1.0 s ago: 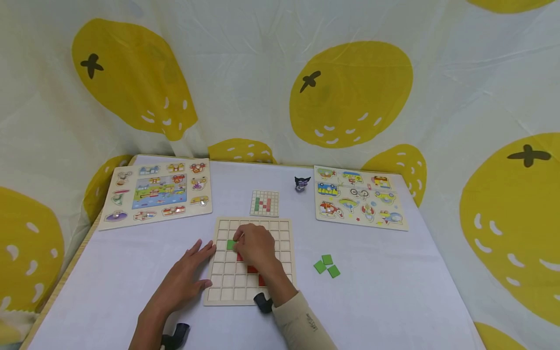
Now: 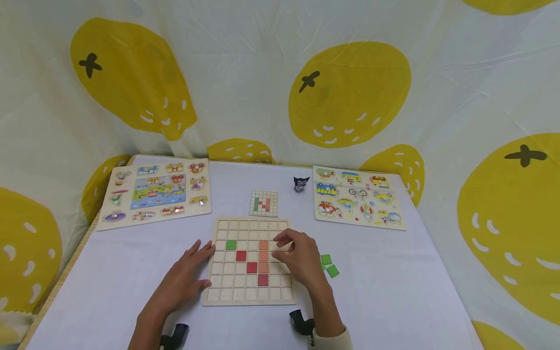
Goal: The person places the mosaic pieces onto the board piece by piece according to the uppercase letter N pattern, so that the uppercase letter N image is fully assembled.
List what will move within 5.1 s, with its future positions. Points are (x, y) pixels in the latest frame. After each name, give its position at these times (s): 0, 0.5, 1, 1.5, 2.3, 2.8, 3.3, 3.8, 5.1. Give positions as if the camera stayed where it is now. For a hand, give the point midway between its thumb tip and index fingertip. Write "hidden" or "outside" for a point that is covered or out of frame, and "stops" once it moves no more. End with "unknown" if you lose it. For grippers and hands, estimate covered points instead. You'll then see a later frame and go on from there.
green square mosaic tile: hidden hidden (319, 266) (317, 266) (293, 263) (266, 261) (248, 258) (235, 255) (230, 255)
right hand: (278, 248) (308, 259) (323, 267) (320, 269) (300, 263) (274, 260) (254, 257) (242, 253) (249, 246)

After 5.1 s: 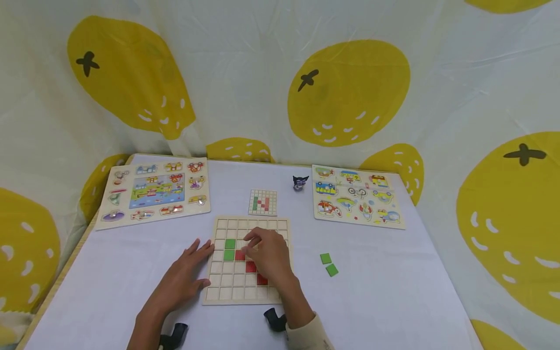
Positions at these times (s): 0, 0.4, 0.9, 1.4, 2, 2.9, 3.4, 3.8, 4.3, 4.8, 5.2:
green square mosaic tile: (326, 259) (326, 259) (326, 259) (326, 259) (324, 257) (300, 259) (269, 260) (249, 264) (232, 266) (228, 266) (228, 266)
right hand: (248, 245) (280, 241) (310, 246) (330, 253) (330, 261) (308, 259) (277, 258) (255, 263) (239, 266) stops

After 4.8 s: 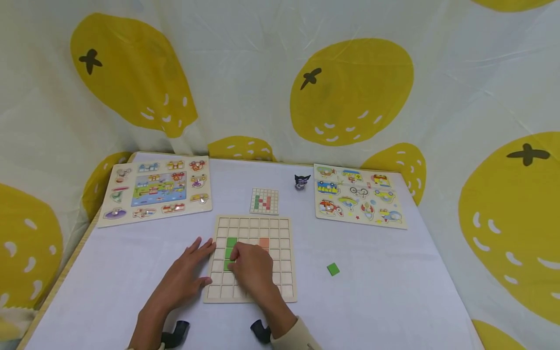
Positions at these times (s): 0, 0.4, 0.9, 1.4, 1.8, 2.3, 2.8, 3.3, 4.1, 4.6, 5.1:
green square mosaic tile: (333, 269) (333, 269) (333, 269) (333, 269) (333, 269) (333, 268) (332, 268) (327, 271) (292, 274) (272, 276) (252, 278)
right hand: (234, 264) (237, 265) (268, 256) (301, 254) (322, 259) (339, 268) (336, 272) (332, 273) (299, 271) (278, 275) (259, 278)

